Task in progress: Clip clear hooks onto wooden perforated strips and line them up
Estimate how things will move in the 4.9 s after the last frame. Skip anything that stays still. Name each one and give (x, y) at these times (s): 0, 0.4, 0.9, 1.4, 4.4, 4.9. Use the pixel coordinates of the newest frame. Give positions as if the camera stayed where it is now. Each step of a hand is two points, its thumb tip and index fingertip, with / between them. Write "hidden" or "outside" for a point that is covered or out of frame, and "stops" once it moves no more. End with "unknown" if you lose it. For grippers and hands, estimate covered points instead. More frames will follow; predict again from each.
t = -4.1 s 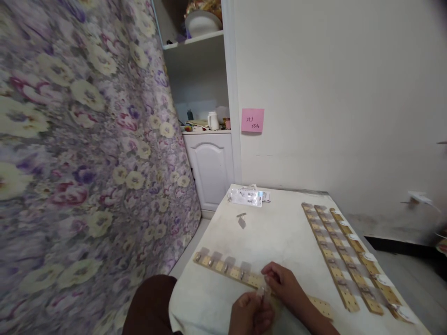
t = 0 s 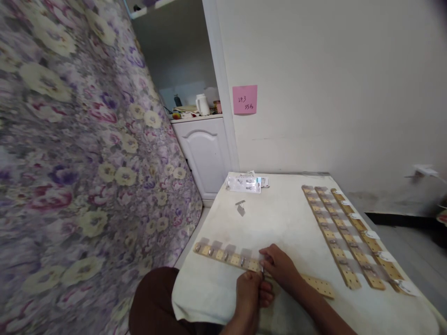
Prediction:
clear adhesive hook: (241, 210) (241, 210) (241, 210) (241, 210) (239, 208) (251, 212)
clear adhesive hook: (240, 202) (240, 202) (240, 202) (240, 202) (237, 204) (251, 208)
right hand: (265, 262)/(261, 255) (265, 263)/(261, 255) (265, 263)/(261, 255) (264, 265)/(261, 255) (241, 205)/(241, 207) (253, 214)/(252, 213)

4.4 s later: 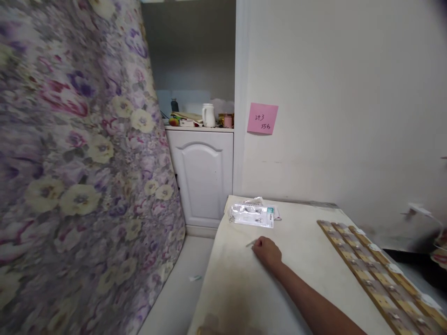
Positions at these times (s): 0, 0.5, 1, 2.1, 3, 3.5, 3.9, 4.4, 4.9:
clear adhesive hook: (256, 251) (301, 274) outside outside outside outside outside stops
clear adhesive hook: (251, 244) (286, 258) (349, 329) (339, 317) stops
right hand: (259, 247)/(258, 249) (298, 273)/(297, 273) outside outside outside outside outside outside outside

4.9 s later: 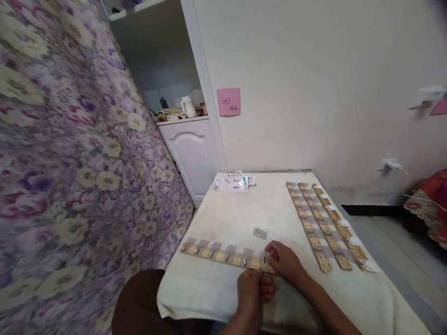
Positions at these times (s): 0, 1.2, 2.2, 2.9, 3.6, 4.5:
left hand: (263, 271)/(265, 275) (263, 271)/(265, 275) (263, 271)/(266, 274) (263, 271)/(266, 276) (267, 295)/(274, 271) (264, 288)/(270, 272)
right hand: (273, 259)/(268, 254) (272, 262)/(268, 254) (271, 263)/(268, 255) (271, 263)/(268, 256) (290, 235)/(287, 234) (266, 235)/(265, 234)

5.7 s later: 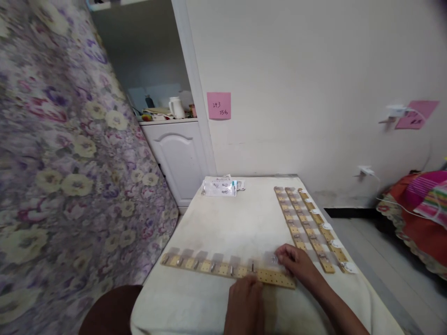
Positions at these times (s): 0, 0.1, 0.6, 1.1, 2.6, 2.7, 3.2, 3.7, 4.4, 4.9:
clear adhesive hook: (272, 258) (271, 259) (267, 273) (260, 277) (275, 273) (275, 273) stops
left hand: (262, 302)/(266, 286) (261, 291)/(265, 284) (258, 277)/(256, 283) (254, 271)/(253, 281) (277, 283)/(277, 289) (275, 283)/(276, 288) (275, 281)/(276, 287) stops
right hand: (278, 257)/(278, 259) (276, 258)/(278, 261) (270, 271)/(271, 271) (273, 275)/(269, 277) (281, 265)/(273, 263) (282, 265)/(274, 262) (286, 259)/(282, 258) (281, 269)/(275, 261) stops

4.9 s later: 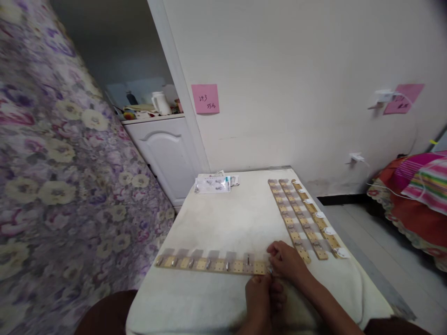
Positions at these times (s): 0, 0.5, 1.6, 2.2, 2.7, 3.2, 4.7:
clear adhesive hook: (271, 269) (271, 270) (272, 273) (269, 275) (269, 277) (266, 287) (266, 287)
perforated wooden strip: (223, 266) (223, 266) (223, 266) (223, 266) (223, 266) (223, 269) (218, 274)
left hand: (270, 272)/(272, 281) (270, 272)/(272, 280) (266, 271)/(272, 281) (267, 273)/(273, 284) (267, 274)/(273, 284) (275, 293)/(276, 292) unknown
right hand: (276, 258)/(270, 254) (274, 265)/(270, 255) (273, 265)/(269, 255) (274, 267)/(269, 258) (281, 267)/(276, 258) (287, 281)/(281, 271) (285, 300)/(285, 293)

